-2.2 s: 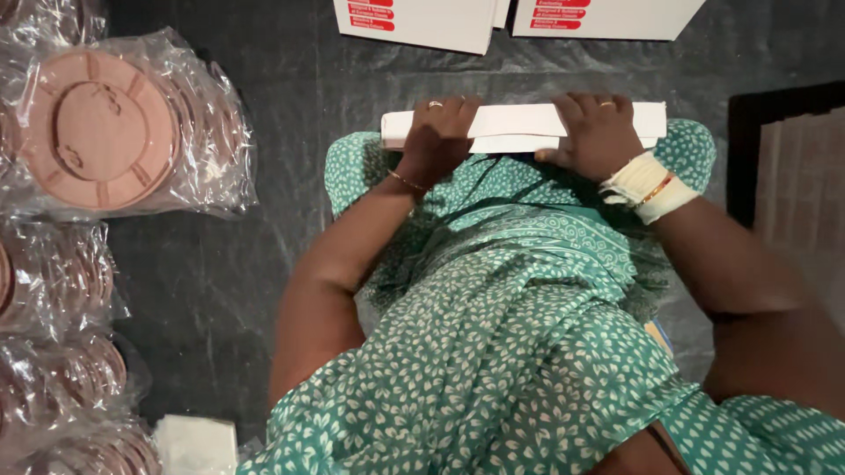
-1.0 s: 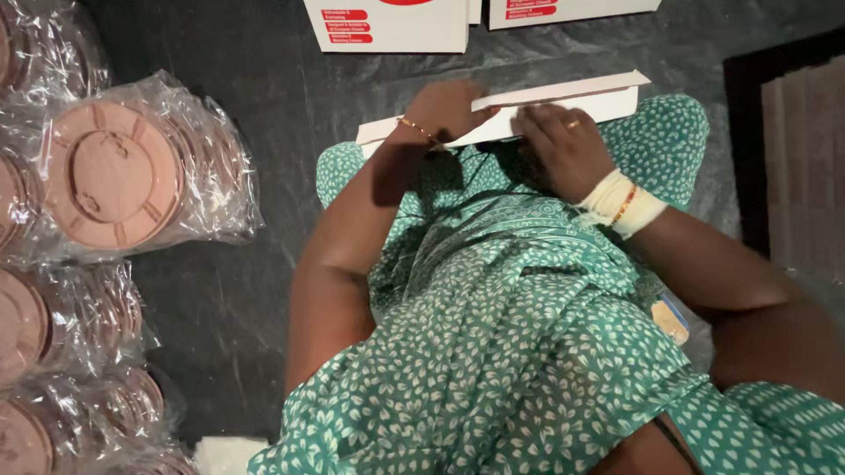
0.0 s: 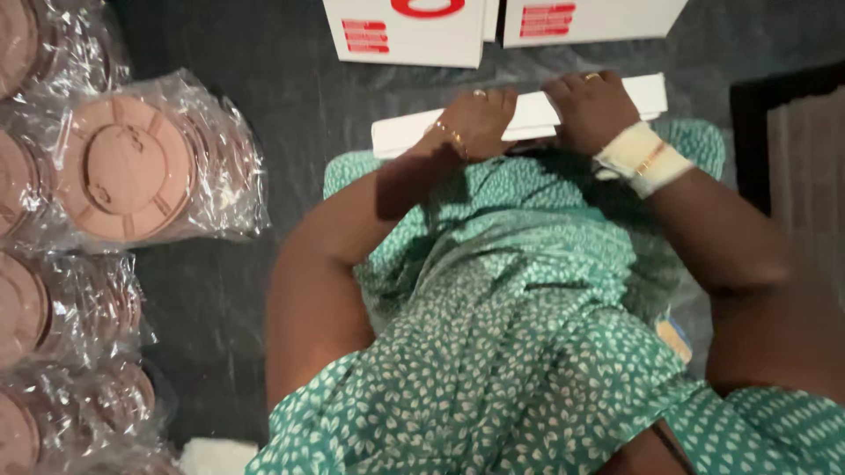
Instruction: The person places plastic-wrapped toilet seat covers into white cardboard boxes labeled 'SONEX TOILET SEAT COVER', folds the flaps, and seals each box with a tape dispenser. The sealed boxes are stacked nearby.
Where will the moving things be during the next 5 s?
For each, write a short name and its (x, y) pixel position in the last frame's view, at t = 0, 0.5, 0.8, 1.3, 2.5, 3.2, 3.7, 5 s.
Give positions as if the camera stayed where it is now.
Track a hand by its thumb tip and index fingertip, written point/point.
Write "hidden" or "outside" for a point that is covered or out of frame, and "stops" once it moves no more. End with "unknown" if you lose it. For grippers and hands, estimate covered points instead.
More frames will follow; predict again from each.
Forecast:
white SONEX cardboard box: (523, 115) (539, 118) (538, 114) (539, 115) (536, 118) (550, 113) (552, 107) (531, 109)
left hand: (521, 142)/(510, 97) (521, 136)/(536, 91) (531, 137)/(538, 90) (544, 132)/(527, 98) (515, 98)/(495, 98) (520, 91)/(505, 99) (499, 101)/(473, 95) (438, 146)/(433, 97)
right hand: (549, 138)/(551, 95) (572, 105)/(574, 82) (561, 140)/(570, 74) (553, 134)/(565, 77) (568, 131)/(570, 110) (531, 126)/(526, 121) (665, 92)/(694, 61) (548, 125)/(545, 106)

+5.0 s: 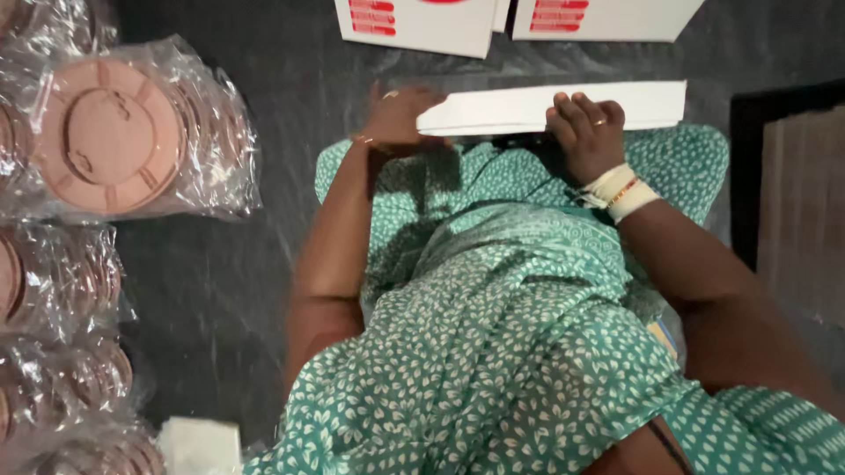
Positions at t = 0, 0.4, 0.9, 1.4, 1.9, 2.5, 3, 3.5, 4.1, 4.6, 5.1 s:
white SONEX cardboard box: (539, 110) (539, 94) (535, 96) (523, 99) (535, 89) (554, 88) (554, 102) (549, 110) (519, 101) (567, 105) (548, 114)
left hand: (441, 142)/(439, 90) (541, 119)/(563, 64) (527, 130)/(543, 73) (523, 126)/(537, 64) (531, 121)/(542, 54) (537, 123)/(545, 61) (534, 140)/(557, 70) (550, 139)/(562, 77) (586, 119)/(581, 46) (486, 149)/(462, 88) (466, 158)/(439, 103)
right hand: (555, 127)/(553, 109) (565, 120)/(583, 64) (558, 118)/(585, 76) (712, 125)/(726, 121) (646, 169)/(655, 176) (636, 196)/(629, 200) (681, 153)/(692, 164) (594, 111)/(584, 136) (566, 133)/(563, 134) (686, 201)/(707, 204) (637, 206)/(646, 213)

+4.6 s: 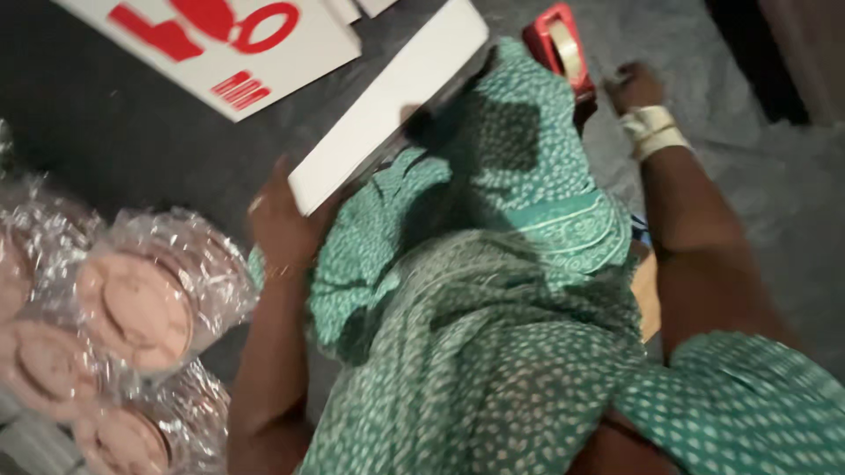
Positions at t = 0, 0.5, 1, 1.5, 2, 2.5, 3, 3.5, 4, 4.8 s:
white SONEX cardboard box: (387, 106) (391, 109) (394, 106) (386, 114) (414, 70) (407, 74) (389, 77) (332, 193) (345, 173) hidden
left hand: (345, 196)/(282, 164) (339, 209)/(281, 182) (344, 204)/(286, 181) (338, 209)/(281, 187) (348, 184)/(309, 158) (363, 169)/(322, 129) (369, 159)/(310, 112) (239, 257)/(213, 237) (248, 248)/(224, 233) (367, 163)/(353, 148)
right hand: (595, 77)/(620, 62) (562, 101)/(577, 100) (619, 106)/(616, 105) (611, 109)/(620, 114) (561, 13)/(571, 14) (352, 157)/(365, 176) (381, 164)/(381, 167) (407, 165)/(407, 158) (400, 184)/(377, 137) unknown

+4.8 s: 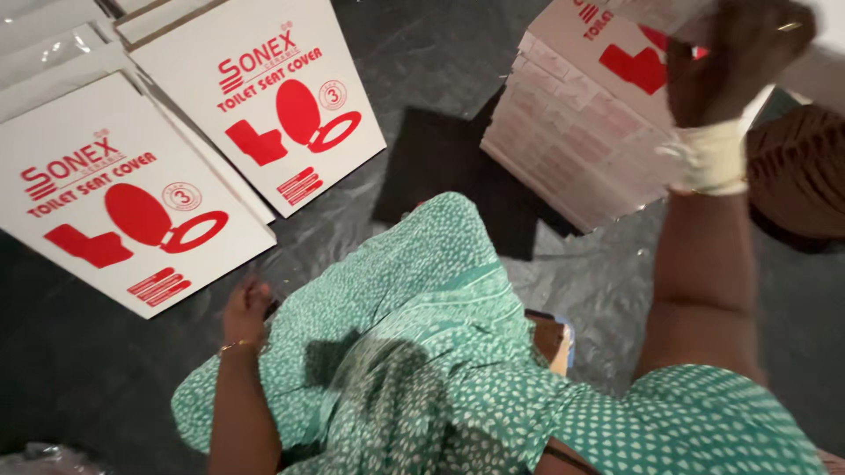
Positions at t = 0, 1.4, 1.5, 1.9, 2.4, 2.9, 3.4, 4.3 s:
white SONEX cardboard box: (264, 99) (264, 99) (265, 91) (309, 135) (272, 267) (296, 266) (291, 259) (269, 263)
left hand: (266, 288)/(255, 278) (307, 312)/(309, 282) (312, 312)/(301, 290) (292, 306)/(273, 281) (222, 310)/(192, 314) (237, 309)/(198, 302) (237, 306)/(197, 298) (212, 325)/(202, 314)

